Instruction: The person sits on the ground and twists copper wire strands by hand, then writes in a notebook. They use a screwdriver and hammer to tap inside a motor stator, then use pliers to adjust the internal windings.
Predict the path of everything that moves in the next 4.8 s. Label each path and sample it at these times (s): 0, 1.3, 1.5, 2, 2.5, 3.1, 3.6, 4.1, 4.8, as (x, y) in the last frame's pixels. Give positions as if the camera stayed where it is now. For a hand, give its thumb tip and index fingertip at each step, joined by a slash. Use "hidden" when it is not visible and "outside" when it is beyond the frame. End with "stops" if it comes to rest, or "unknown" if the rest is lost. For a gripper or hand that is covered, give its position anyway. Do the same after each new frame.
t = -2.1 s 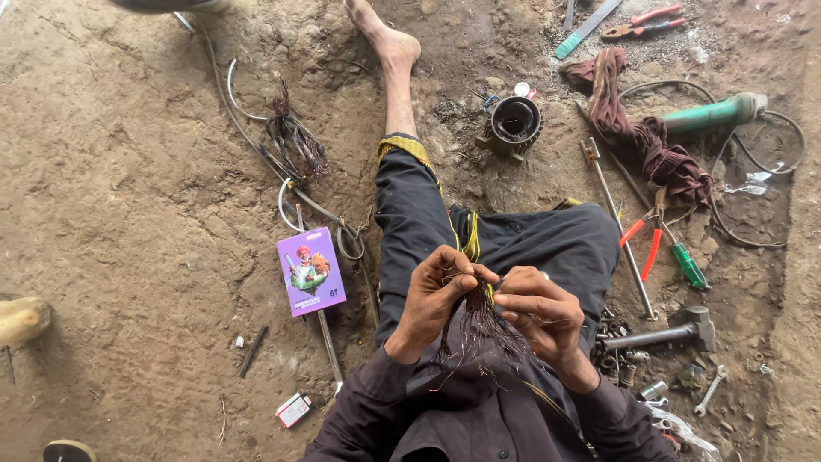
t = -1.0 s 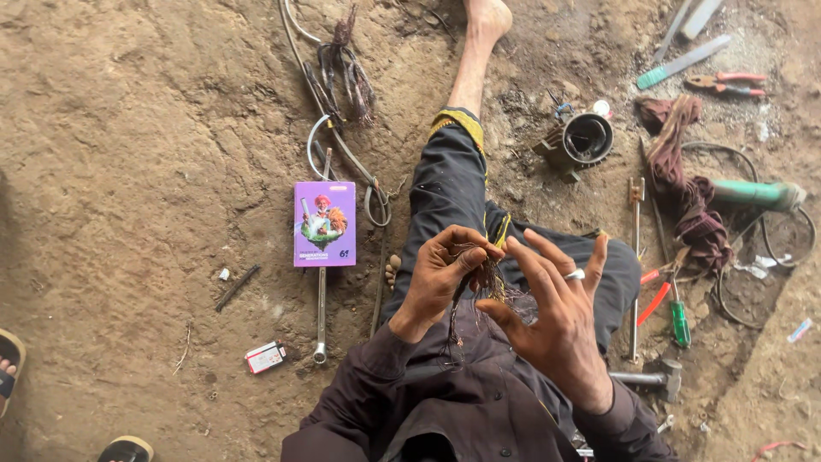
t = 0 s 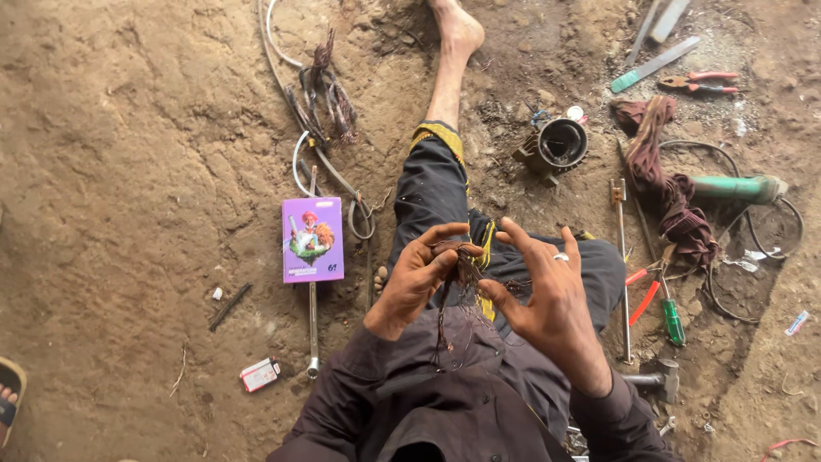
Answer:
small bundle of copper wire strands: (466, 273) (526, 233) (629, 212) (589, 258) (594, 255) (584, 254) (567, 257) (463, 195) (484, 248)
purple notebook: (313, 239) (313, 239) (315, 235) (316, 235) (303, 235) (292, 238) (320, 234) (385, 237) (437, 237)
left hand: (453, 252)/(467, 227) (464, 279)/(449, 238) (369, 253)/(306, 225) (313, 256)/(290, 230) (274, 252)/(265, 244) (248, 263)/(236, 255) (317, 223)/(287, 226) (378, 210)/(395, 185) (418, 206)/(458, 212)
right hand: (478, 286)/(507, 217) (545, 197)/(539, 217) (614, 219)/(596, 246) (570, 270)/(567, 284) (573, 265)/(568, 283) (564, 264)/(558, 279) (548, 273)/(542, 283) (437, 204)/(432, 203) (438, 272)/(463, 238)

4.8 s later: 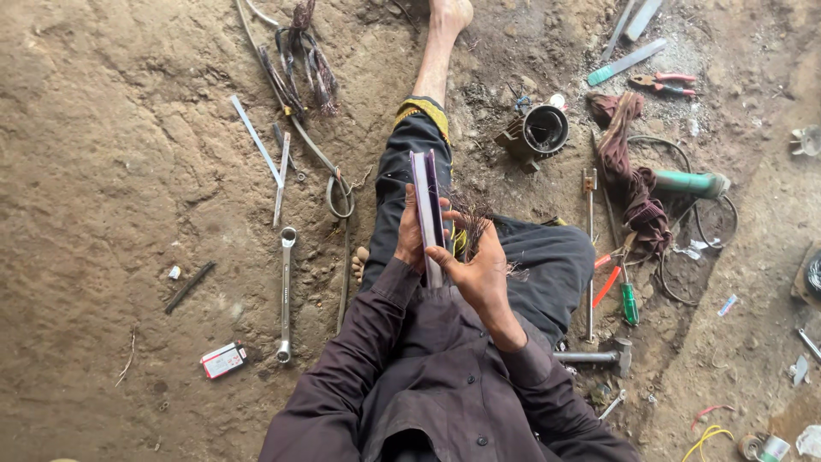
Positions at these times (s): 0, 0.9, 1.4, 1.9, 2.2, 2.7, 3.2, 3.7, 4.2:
small bundle of copper wire strands: (475, 228) (526, 210) (530, 199) (529, 187) (560, 205) (616, 257) (648, 277) (530, 277) hidden
purple notebook: (428, 216) (425, 203) (435, 175) (418, 169) (426, 170) (436, 166) (313, 173) (399, 219) (426, 205)
left hand: (403, 185)/(442, 193) (394, 188)/(404, 170) (428, 234)/(436, 222) (412, 189)/(423, 190) (420, 189)/(429, 187) (443, 187)/(444, 181) (316, 213)/(322, 204) (385, 252)/(380, 253) (408, 217)/(412, 216)
right hand: (428, 251)/(452, 218) (505, 222)/(497, 222) (507, 206)/(498, 205) (497, 194)/(502, 203) (533, 194)/(537, 174) (610, 187)/(612, 173) (613, 278)/(618, 263) (543, 276)/(543, 262) unknown

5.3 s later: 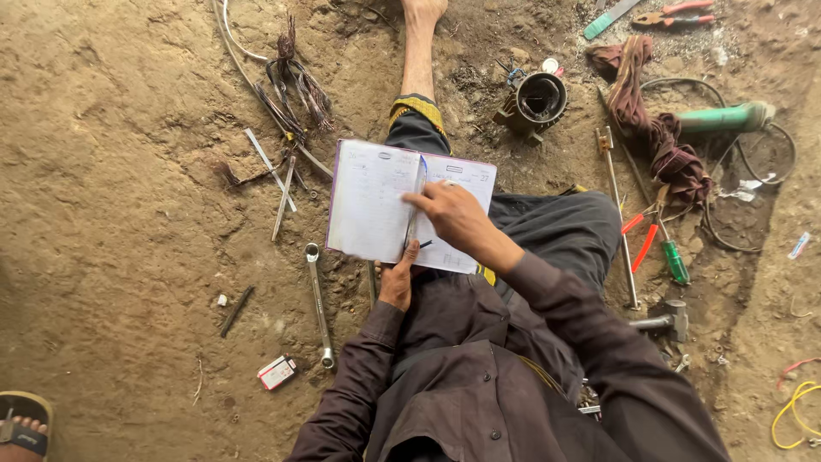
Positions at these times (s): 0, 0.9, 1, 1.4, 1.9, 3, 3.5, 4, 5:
purple notebook: (410, 207) (379, 248) (380, 249) (387, 250) (401, 242) (442, 206) (485, 180) (425, 247) (395, 254)
white pen: (414, 205) (438, 203) (483, 191) (466, 244) hidden hidden hidden (510, 235) (496, 260)
left hand: (415, 242)/(418, 236) (386, 290)/(385, 289) (380, 301)/(379, 297) (392, 326)/(387, 318) (212, 191)/(168, 192) (423, 313)/(426, 308) (351, 333)/(346, 331) (449, 180)/(431, 188) (415, 187)/(401, 203)
right hand: (431, 211)/(414, 197) (439, 206)/(433, 198) (467, 197)/(462, 186) (442, 248)/(442, 231) (456, 225)/(453, 216) (500, 198)/(489, 195) (553, 173)/(541, 166) (486, 230)/(481, 219) (473, 243)/(467, 237)

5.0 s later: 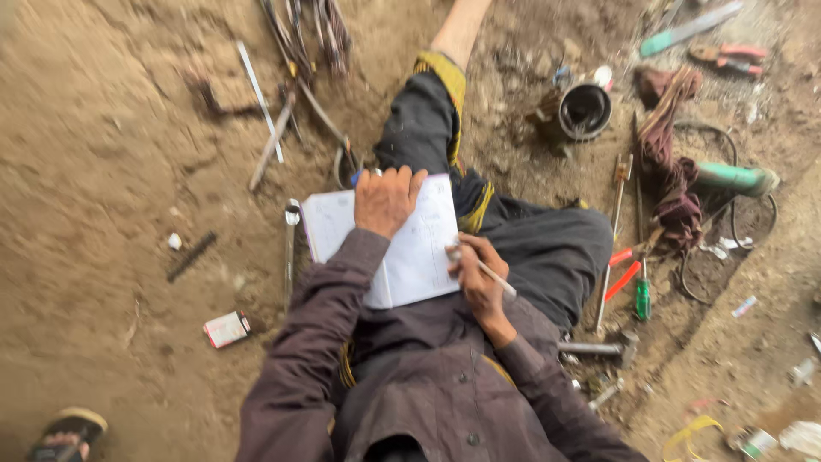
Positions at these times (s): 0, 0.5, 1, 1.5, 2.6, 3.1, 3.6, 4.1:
white pen: (489, 272) (520, 293) (544, 309) (554, 290) hidden (548, 271) (566, 243) (565, 143)
right hand: (470, 249)/(464, 240) (542, 293)/(564, 288) (534, 270)/(572, 277) (543, 266)/(578, 266) (530, 273)/(560, 268) (533, 274)/(547, 260) (567, 215)/(553, 208) (581, 127)/(573, 127)

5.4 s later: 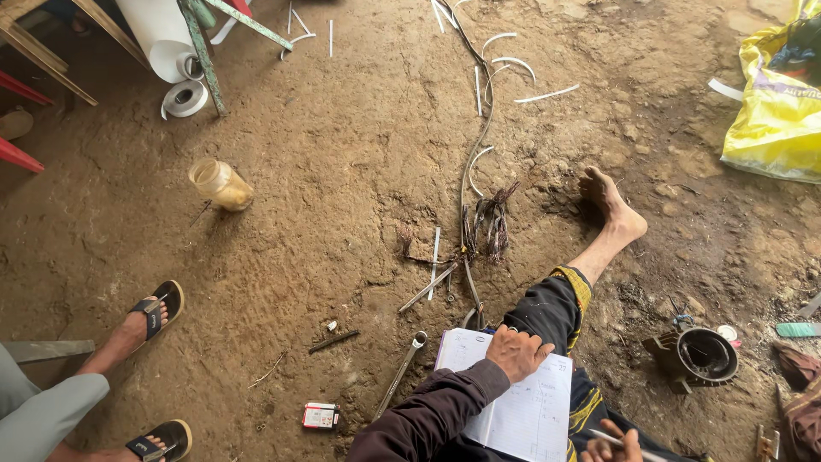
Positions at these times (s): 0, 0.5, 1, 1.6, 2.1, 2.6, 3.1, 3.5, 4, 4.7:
purple notebook: (505, 394) (480, 394) (480, 397) (481, 397) (468, 363) stops
white pen: (623, 444) outside outside outside (545, 428) (544, 427) (544, 427) (543, 428) (543, 429) (557, 437)
left hand: (555, 346)/(531, 350) (540, 349)/(518, 353) (541, 354)/(518, 357) (542, 361)/(514, 354) (523, 341)/(490, 321) (525, 346)/(491, 326) stops
right hand: (627, 397)/(594, 387) (552, 428)/(546, 421) (553, 438)/(556, 436) (576, 443)/(573, 432) (521, 393)/(527, 393) (522, 392)/(530, 394) (524, 391)/(530, 392) (522, 393)/(528, 395) (522, 393)/(530, 396) (530, 399)/(536, 400)

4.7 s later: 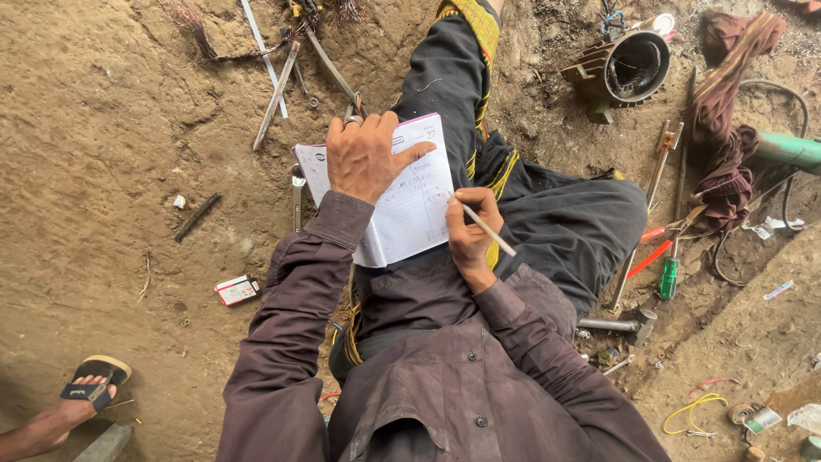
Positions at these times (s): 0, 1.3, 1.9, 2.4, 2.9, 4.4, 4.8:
purple notebook: (377, 193) (394, 192) (403, 193) (391, 188) (394, 183) (302, 231) (416, 216)
white pen: (485, 227) (509, 227) (499, 241) (419, 224) hidden hidden hidden
left hand: (435, 149)/(386, 138) (440, 143)/(414, 123) (313, 237)/(317, 237) (315, 210)/(324, 194) (314, 216)/(317, 197) (279, 171)/(254, 156) (480, 105)/(476, 74)
right hand: (452, 200)/(458, 198) (491, 195)/(487, 183) (478, 223)/(487, 198) (441, 204)/(423, 172) (488, 200)/(467, 190) outside (586, 359)/(585, 348)

